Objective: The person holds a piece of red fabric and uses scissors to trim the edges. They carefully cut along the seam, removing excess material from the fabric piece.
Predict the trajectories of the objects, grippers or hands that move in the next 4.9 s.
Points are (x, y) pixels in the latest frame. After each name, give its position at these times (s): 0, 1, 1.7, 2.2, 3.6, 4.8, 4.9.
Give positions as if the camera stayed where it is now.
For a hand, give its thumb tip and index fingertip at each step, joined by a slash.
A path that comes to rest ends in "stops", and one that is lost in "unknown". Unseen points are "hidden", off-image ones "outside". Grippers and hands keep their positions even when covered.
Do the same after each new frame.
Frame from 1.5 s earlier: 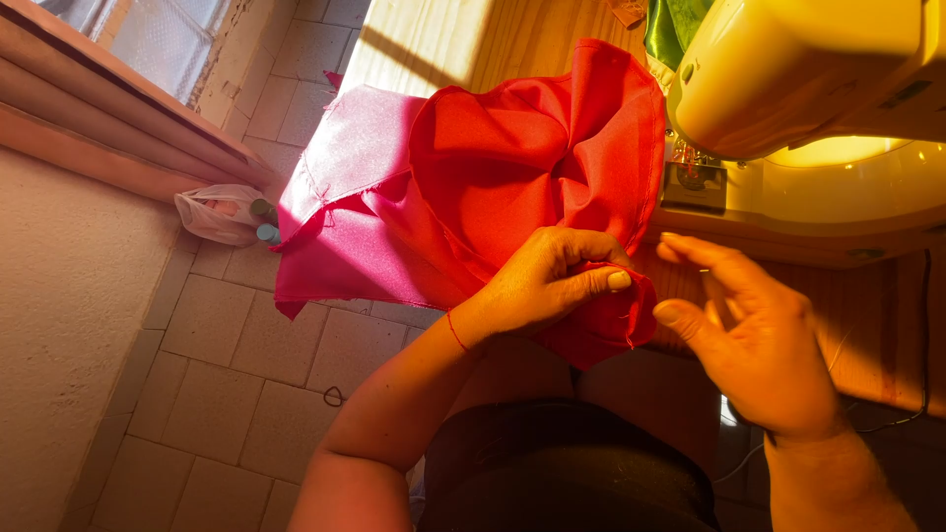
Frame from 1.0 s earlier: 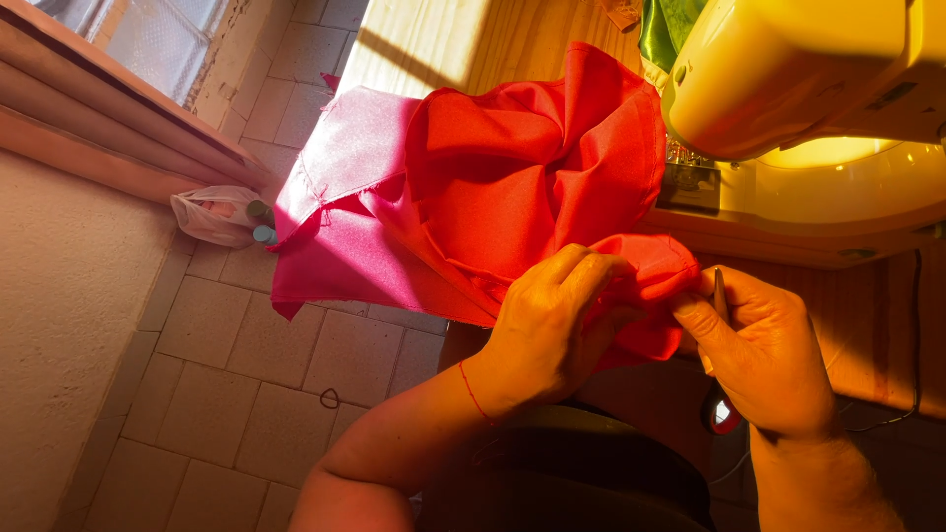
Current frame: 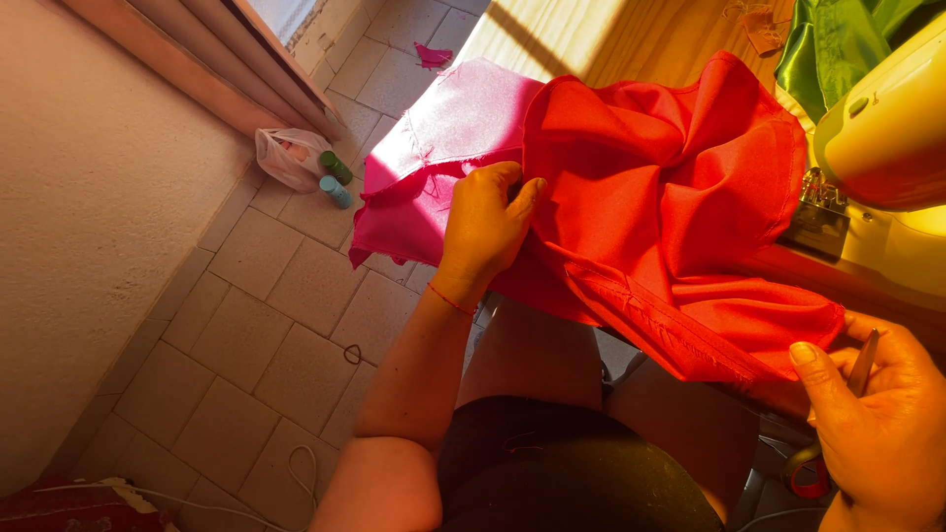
red and pink fabric garment: (606, 214) (601, 214) (605, 214) (613, 213) (598, 217) (695, 205) (694, 193)
scissors with black and red handles: (843, 406) (873, 380) (846, 399) (850, 395) (759, 409) outside outside
left hand: (538, 181)/(505, 205) (545, 253)/(555, 266) (495, 227)/(488, 195) (531, 236)/(549, 201) (566, 245)/(567, 176) (743, 194)/(754, 110) (729, 126)/(744, 104)
right hand: (805, 347)/(828, 319) (848, 353)/(836, 330) (791, 367)/(797, 353) (809, 369)/(802, 354) (652, 355)/(666, 347) (883, 286)/(927, 270) (813, 306)/(843, 284)

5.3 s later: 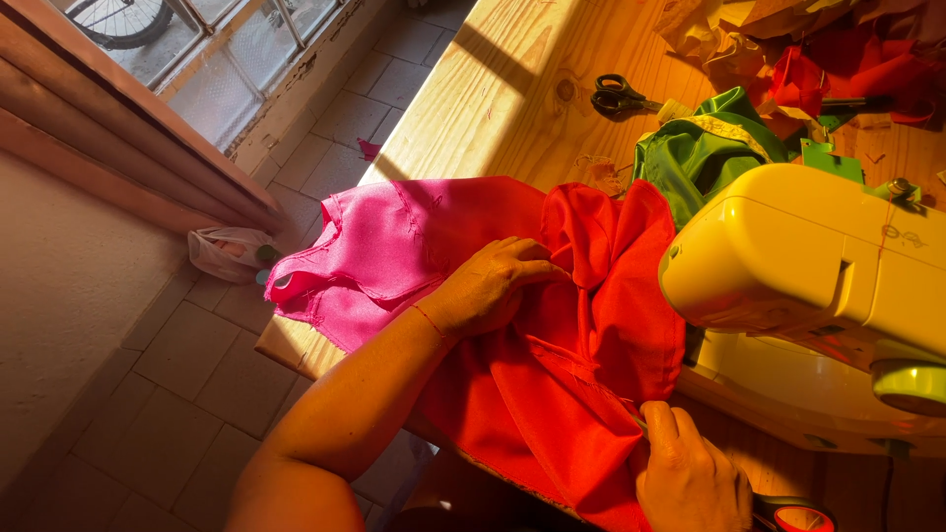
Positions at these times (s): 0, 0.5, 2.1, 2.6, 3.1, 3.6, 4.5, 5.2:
red and pink fabric garment: (540, 325) (524, 329) (416, 211) (407, 245) (438, 237) (420, 258) (444, 263) (442, 244)
scissors with black and red handles: (746, 498) (753, 487) hidden (465, 334) (582, 386) (522, 463) (547, 307) (529, 341)
left hand: (520, 289)/(569, 279) (527, 291)/(531, 284) (351, 299)/(349, 249) (333, 264)/(352, 298) (426, 277)/(434, 234) (419, 297)/(446, 285) (535, 291)/(544, 279) (497, 269)/(543, 277)
right hand: (674, 456)/(653, 426) (668, 435)/(655, 414) unknown

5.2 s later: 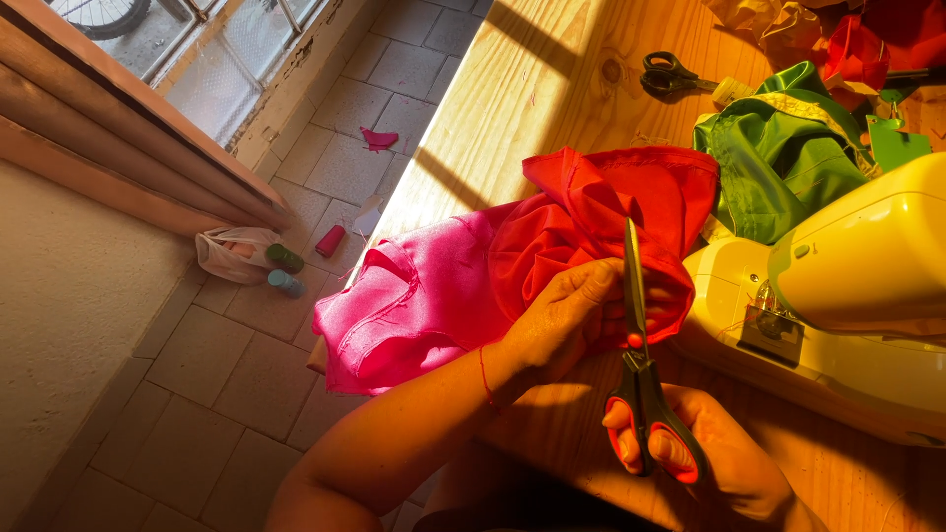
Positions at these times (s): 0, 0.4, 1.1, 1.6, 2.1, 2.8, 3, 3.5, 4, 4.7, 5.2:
red and pink fabric garment: (540, 251) (544, 255) (538, 247) (527, 265) stops
scissors with black and red handles: (637, 352) (769, 336) (620, 298) (697, 396) (674, 382) (677, 385) (679, 387) (687, 389) (683, 394) stops
left hand: (613, 278)/(657, 284) (606, 270)/(615, 275) (598, 286)/(582, 287) (567, 331)/(563, 308) (560, 330)/(569, 302) (579, 347)/(577, 335) (584, 349)/(593, 330) (585, 353)/(596, 353) (586, 358)/(603, 348) (587, 359)/(603, 354) (597, 362)/(613, 361)
right hand: (653, 437)/(618, 425) (658, 381)/(694, 335) (600, 341)/(615, 332) (678, 466)/(710, 414) (671, 445)/(714, 413) (682, 437)/(739, 429) (680, 440)/(739, 433) (743, 429)/(738, 412) (696, 441)/(734, 415) (686, 443)/(726, 428) (676, 449)/(730, 434)

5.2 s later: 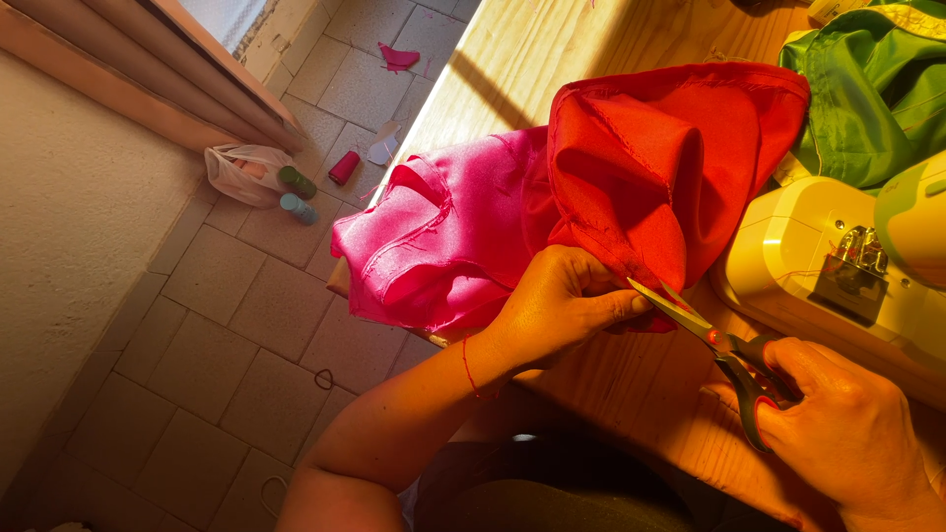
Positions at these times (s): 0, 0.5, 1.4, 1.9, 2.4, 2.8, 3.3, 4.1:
scissors with black and red handles: (718, 341) (727, 346) (730, 345) (731, 345) (734, 344) (735, 342) (735, 346) (741, 349)
left hand: (652, 301)/(667, 302) (645, 291)/(655, 284) (658, 296)/(667, 293) (658, 291)/(666, 286) (648, 276)/(653, 271) (660, 290)/(671, 279) (650, 275)/(652, 269) (673, 284)/(669, 278)
right hand: (710, 399)/(772, 389) (714, 397)/(778, 399) (728, 394)/(773, 384) (740, 388)/(776, 384) stops

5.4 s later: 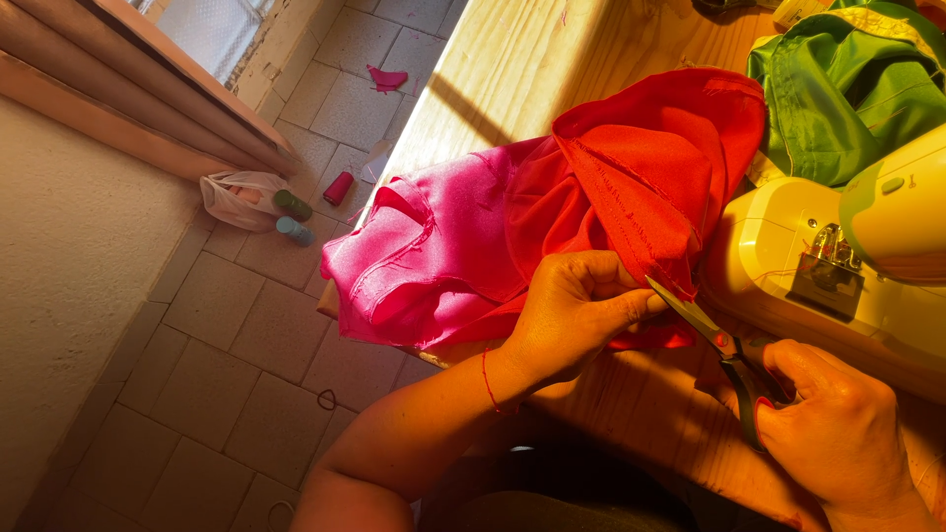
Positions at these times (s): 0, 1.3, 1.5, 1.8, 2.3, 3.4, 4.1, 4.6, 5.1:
scissors with black and red handles: (726, 344) (731, 348) (735, 351) (734, 350) (741, 353) (740, 355) (743, 358) stops
left hand: (664, 302)/(670, 287) (662, 296)/(662, 292) (651, 283)/(649, 277) (662, 291)/(654, 293) (661, 286)/(653, 290) (662, 289)/(663, 287) (665, 292)/(675, 283) (668, 295)/(676, 292) (658, 285)/(659, 281)
right hand: (727, 383)/(768, 387) (720, 380)/(775, 398) (726, 386)/(774, 398) (717, 389)/(770, 404) (729, 391)/(779, 400) (731, 399)/(778, 402) (730, 401)/(791, 417) (734, 401)/(790, 414) (741, 404)/(791, 411)

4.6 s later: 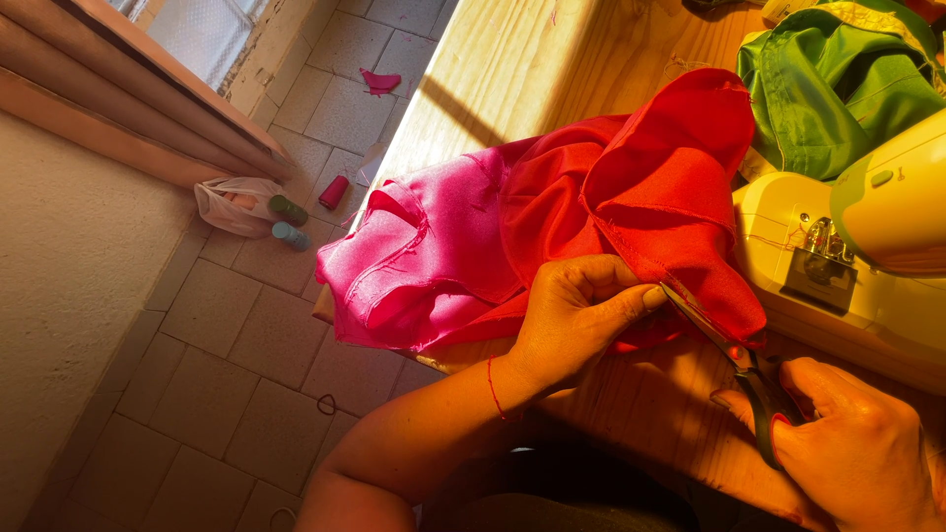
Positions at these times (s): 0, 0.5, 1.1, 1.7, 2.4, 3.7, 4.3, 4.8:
scissors with black and red handles: (741, 356) (745, 358) (746, 359) (745, 359) (738, 354) (736, 349) (725, 345) (726, 347)
left hand: (663, 293)/(670, 290) (652, 283)/(654, 279) (662, 290)/(664, 291) (665, 293)/(665, 298) (664, 292)/(665, 296) (646, 283)/(631, 277) (649, 285)/(643, 276) (654, 286)/(644, 279)
right hand: (732, 397)/(788, 409) (738, 400)/(789, 406) (739, 399)/(797, 414) (734, 403)/(795, 411) (721, 401)/(788, 422) (721, 397)/(794, 418) (712, 395)/(782, 401) (720, 396)/(783, 403)

